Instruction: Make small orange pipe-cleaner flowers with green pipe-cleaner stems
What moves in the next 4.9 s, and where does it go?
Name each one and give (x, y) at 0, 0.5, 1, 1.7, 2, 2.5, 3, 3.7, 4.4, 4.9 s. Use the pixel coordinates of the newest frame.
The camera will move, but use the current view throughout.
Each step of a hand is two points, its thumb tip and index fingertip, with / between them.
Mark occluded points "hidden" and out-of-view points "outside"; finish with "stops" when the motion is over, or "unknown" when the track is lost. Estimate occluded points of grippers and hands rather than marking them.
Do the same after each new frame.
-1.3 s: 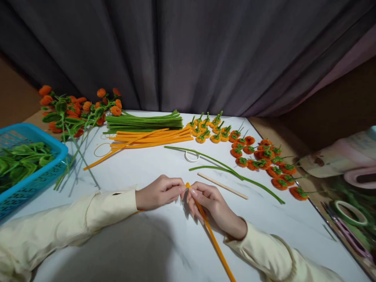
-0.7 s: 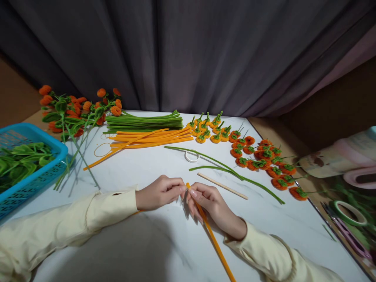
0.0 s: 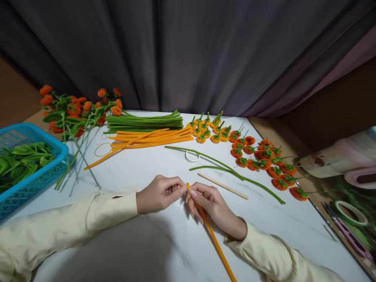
bent orange pipe cleaner: (188, 186) (188, 187) (187, 188) (187, 185) (186, 184) (185, 186) (185, 186) (184, 189) (184, 193) (181, 192)
thin wooden stick: (223, 186) (223, 186) (223, 186) (223, 186) (223, 186) (223, 186) (232, 207) (224, 160) (201, 176) (191, 184)
left hand: (185, 187)/(184, 195) (185, 188)/(186, 188) (185, 190)/(184, 197) (182, 189)/(188, 190) (181, 190)/(184, 189) (187, 184)/(181, 190) (189, 187)/(185, 191) (180, 191)/(179, 194) (179, 195)/(173, 198) (178, 199)/(172, 200)
right hand: (189, 189)/(188, 201) (189, 190)/(187, 202) (188, 191)/(186, 204) (187, 188)/(186, 201) (187, 187)/(184, 198) (193, 185)/(195, 193) (216, 178)/(203, 174) (201, 169)/(200, 175) (188, 184)/(186, 190) (185, 191)/(180, 195)

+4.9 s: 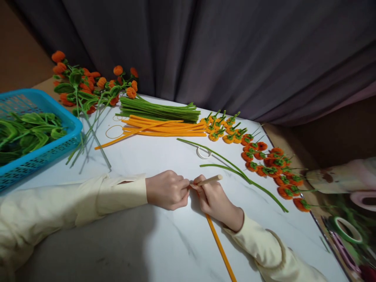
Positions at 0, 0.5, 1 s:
thin wooden stick: (207, 181) (221, 172) (203, 188)
right hand: (198, 186)/(192, 190) (202, 178)/(201, 186) (199, 191)/(191, 194)

